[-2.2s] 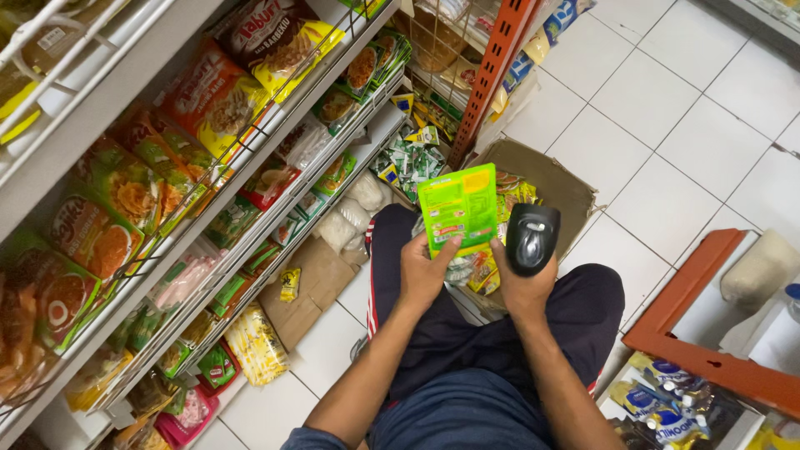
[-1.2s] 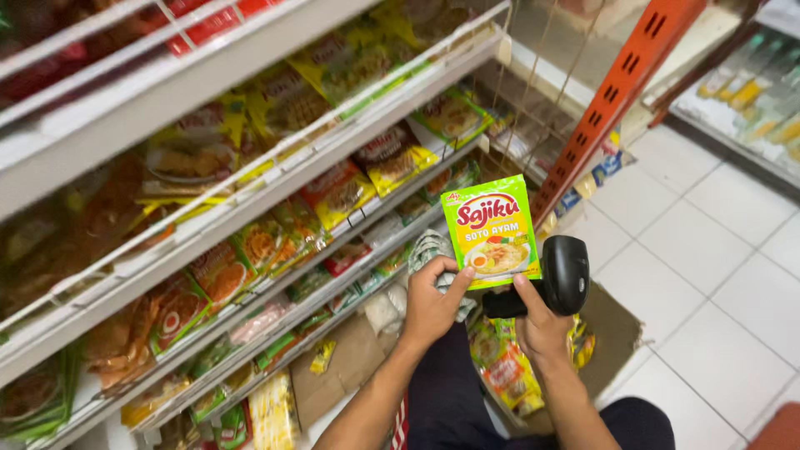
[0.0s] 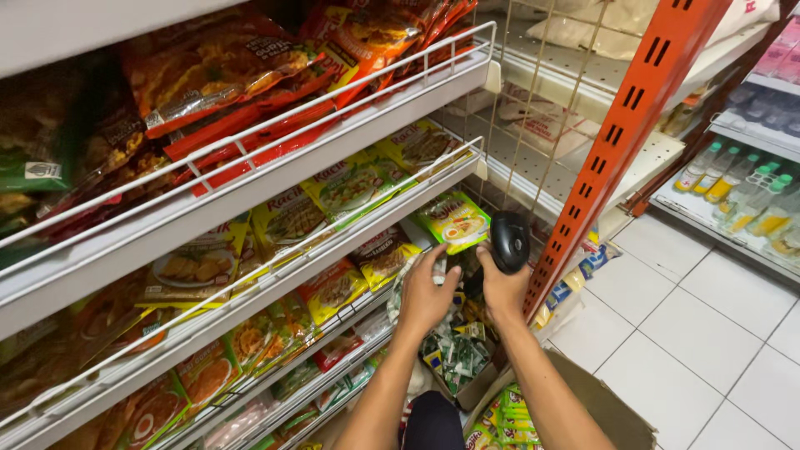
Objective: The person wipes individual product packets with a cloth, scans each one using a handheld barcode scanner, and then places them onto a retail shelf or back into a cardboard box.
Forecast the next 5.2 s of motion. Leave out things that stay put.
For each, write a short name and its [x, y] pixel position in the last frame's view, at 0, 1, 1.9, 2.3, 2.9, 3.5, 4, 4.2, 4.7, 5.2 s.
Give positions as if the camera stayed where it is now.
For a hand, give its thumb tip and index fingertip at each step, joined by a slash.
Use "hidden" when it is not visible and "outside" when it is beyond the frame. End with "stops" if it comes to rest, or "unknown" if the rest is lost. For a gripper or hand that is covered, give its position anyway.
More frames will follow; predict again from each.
black handheld barcode scanner: [509, 241] [471, 224] [614, 434] [557, 445] [531, 419] outside outside outside [573, 442] outside
white and green checked cloth: [406, 285] [404, 306] [509, 388] [504, 394] [514, 393] [532, 439] outside outside [513, 428] [476, 447]
green Sajiku Soto Ayam packet: [454, 221] [437, 210] stops
green Sajiku Soto Ayam packet: hidden hidden hidden hidden hidden [572, 394] [497, 438] [493, 439] outside outside
left hand: [456, 269]/[443, 245] [469, 288]/[433, 243] [533, 397]/[534, 389] [540, 419]/[540, 408] [550, 425]/[550, 414] [536, 398]/[549, 407] [490, 431]/[499, 422] [482, 437]/[494, 427] outside/[476, 429] outside/[457, 436]
right hand: [481, 250]/[488, 243] [463, 243]/[467, 228] [594, 431]/[597, 430] outside [524, 432]/[522, 415] outside/[576, 427] outside outside outside outside

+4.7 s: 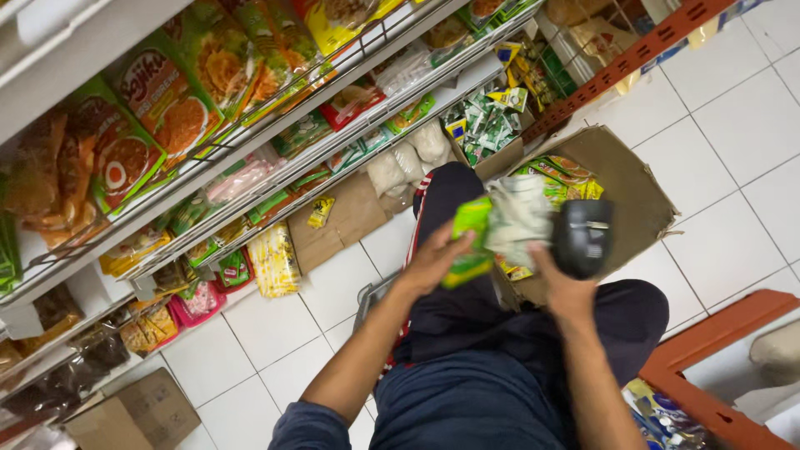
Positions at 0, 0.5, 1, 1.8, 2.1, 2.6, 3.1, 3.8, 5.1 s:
black handheld barcode scanner: [581, 238] [509, 245] [578, 241] [549, 260] [583, 255] [615, 289] [602, 291] [638, 287] outside
white and green checked cloth: [520, 217] [478, 230] [532, 231] [483, 292] [502, 279] [549, 265] [565, 266] [543, 265] [457, 81]
green Sajiku Soto Ayam packet: [469, 241] [453, 236] [480, 252] [514, 247] [529, 224] [599, 216] [625, 218] [607, 263] outside
left hand: [472, 234]/[481, 214] [446, 232]/[459, 217] [464, 230]/[477, 224] [503, 226]/[511, 224] [518, 209]/[522, 207] [575, 221]/[579, 220] [598, 226]/[599, 224] [582, 247]/[587, 236] [475, 28]/outside
right hand: [530, 248]/[541, 247] [476, 261]/[495, 245] [537, 256]/[548, 229] [521, 263]/[513, 253] [554, 261]/[567, 243] [584, 291]/[592, 292] [574, 290]/[596, 282] [611, 288]/[592, 263] outside

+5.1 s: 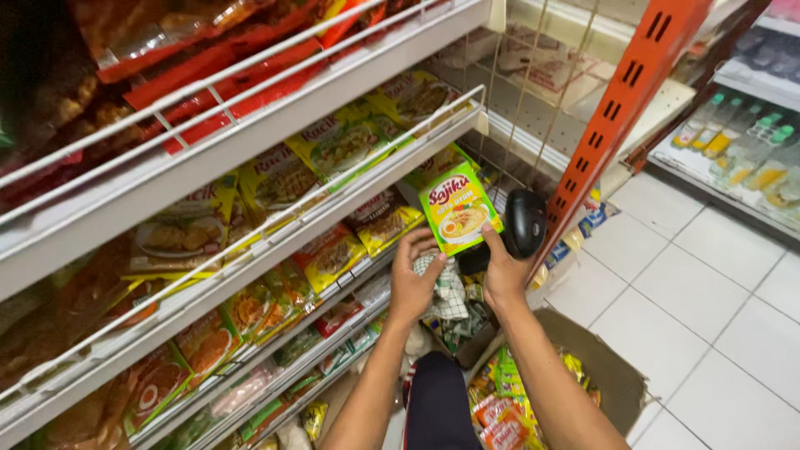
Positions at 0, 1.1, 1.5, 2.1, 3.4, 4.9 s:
black handheld barcode scanner: [524, 224] [486, 192] [517, 232] [604, 390] [554, 337] [601, 365]
white and green checked cloth: [444, 288] [442, 269] [468, 285] [514, 385] [526, 358] [515, 400]
green Sajiku Soto Ayam packet: [460, 207] [444, 170] stops
left hand: [447, 255]/[434, 233] [459, 225]/[438, 190] [476, 253]/[459, 216] [524, 365]/[535, 353] [525, 343]/[531, 334] [546, 366]/[551, 367]
right hand: [488, 228]/[511, 214] [460, 201]/[470, 197] [489, 236]/[500, 227] [583, 387]/[586, 394] [539, 340]/[540, 340] [583, 371]/[590, 366]

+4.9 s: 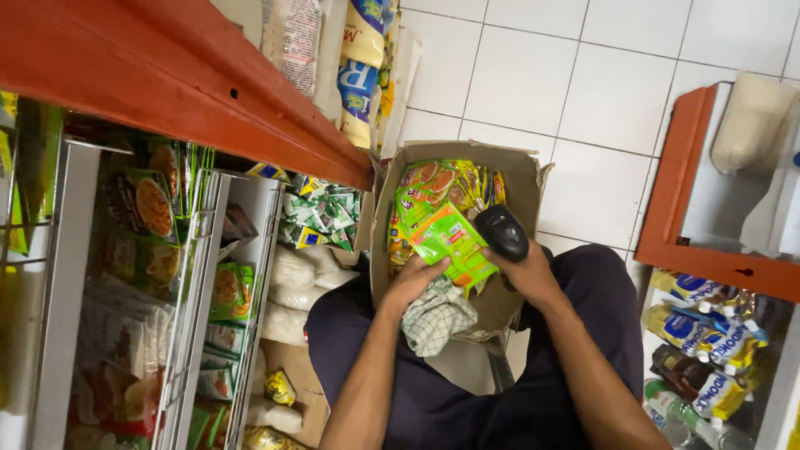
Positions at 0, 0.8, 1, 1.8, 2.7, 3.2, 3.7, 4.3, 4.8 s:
black handheld barcode scanner: [501, 234] [475, 246] [484, 242] [527, 271] [553, 349] [484, 394] [520, 320] [474, 349] [492, 363]
white and green checked cloth: [436, 316] [431, 304] [431, 304] [440, 360] [492, 352] [428, 348] [465, 313] outside [409, 436]
green and orange Sajiku Nasi Goreng packet: [451, 247] [436, 230] [438, 231] [483, 293] [392, 356] [410, 359] [370, 409] [422, 407] [372, 382]
left hand: [450, 261]/[455, 251] [438, 250]/[441, 245] [438, 251]/[443, 245] [435, 316]/[429, 298] [372, 384]/[379, 345] [422, 384]/[433, 361] [344, 420]/[355, 387] [387, 415]/[403, 383] [343, 400]/[353, 372]
right hand: [487, 254]/[492, 238] [465, 267]/[471, 241] [471, 262]/[479, 237] [497, 300]/[504, 283] [511, 369]/[530, 340] [452, 405]/[473, 367] [484, 347]/[494, 328] [459, 383]/[453, 352] [476, 392]/[473, 368]

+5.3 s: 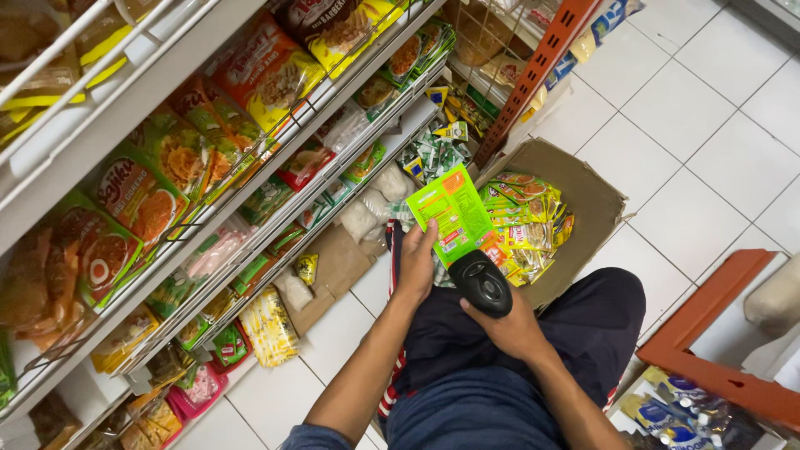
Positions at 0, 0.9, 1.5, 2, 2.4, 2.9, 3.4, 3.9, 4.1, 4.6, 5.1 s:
black handheld barcode scanner: [481, 284] [521, 229] [501, 221] [537, 187] [540, 156] [440, 206] [308, 236] [206, 212] [198, 206] [199, 228] [432, 237]
white and green checked cloth: [440, 273] [394, 248] [368, 230] [374, 182] [368, 160] [311, 247] [191, 334] [105, 357] [103, 366] [146, 344] [383, 278]
green and orange Sajiku Nasi Goreng packet: [451, 216] [476, 224] [440, 207] [456, 151] [451, 123] [381, 192] [263, 232] [173, 196] [169, 197] [159, 184] [159, 184]
left hand: [432, 221]/[447, 213] [423, 252]/[425, 238] [409, 240]/[411, 239] [425, 203]/[426, 187] [423, 179]/[423, 162] [354, 255]/[341, 234] [219, 325]/[190, 299] [127, 341]/[112, 326] [119, 340]/[94, 317] [129, 331]/[90, 294] [392, 264]/[386, 240]
right hand: [463, 304]/[469, 281] [497, 245]/[479, 225] [469, 243]/[480, 214] [490, 203]/[512, 164] [492, 172]/[511, 144] [408, 228]/[416, 198] [283, 272]/[287, 245] [175, 249]/[186, 224] [163, 243]/[175, 219] [172, 263]/[165, 216] [411, 256]/[417, 234]

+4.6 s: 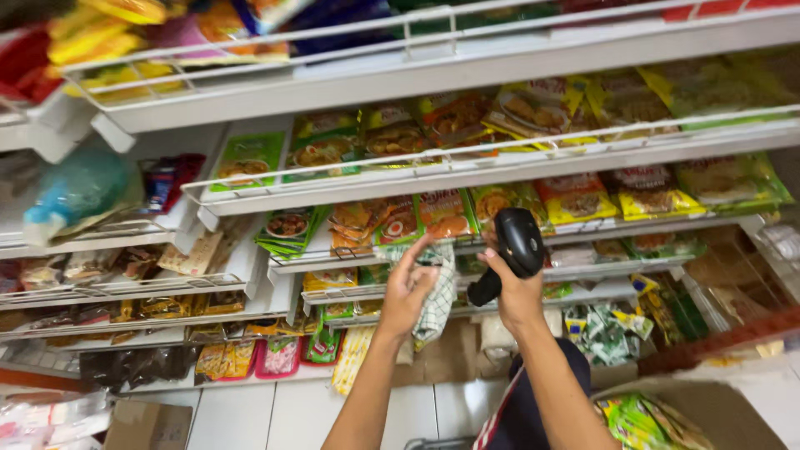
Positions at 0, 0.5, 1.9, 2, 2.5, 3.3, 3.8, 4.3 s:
black handheld barcode scanner: [518, 244] [648, 378] outside outside outside outside outside outside
white and green checked cloth: [431, 288] [592, 375] [699, 417] [695, 418] [672, 414] outside outside outside
green and orange Sajiku Nasi Goreng packet: hidden hidden [717, 425] [719, 428] [720, 449] outside outside [708, 405]
left hand: [435, 273]/[428, 239] [607, 370]/[611, 348] [729, 438]/[729, 429] [727, 438]/[726, 429] outside/[703, 445] [727, 446]/outside [727, 448]/outside [692, 395]/[704, 404]
right hand: [487, 253]/[501, 225] [617, 379]/[632, 365] [740, 448]/[738, 445] outside outside outside outside outside

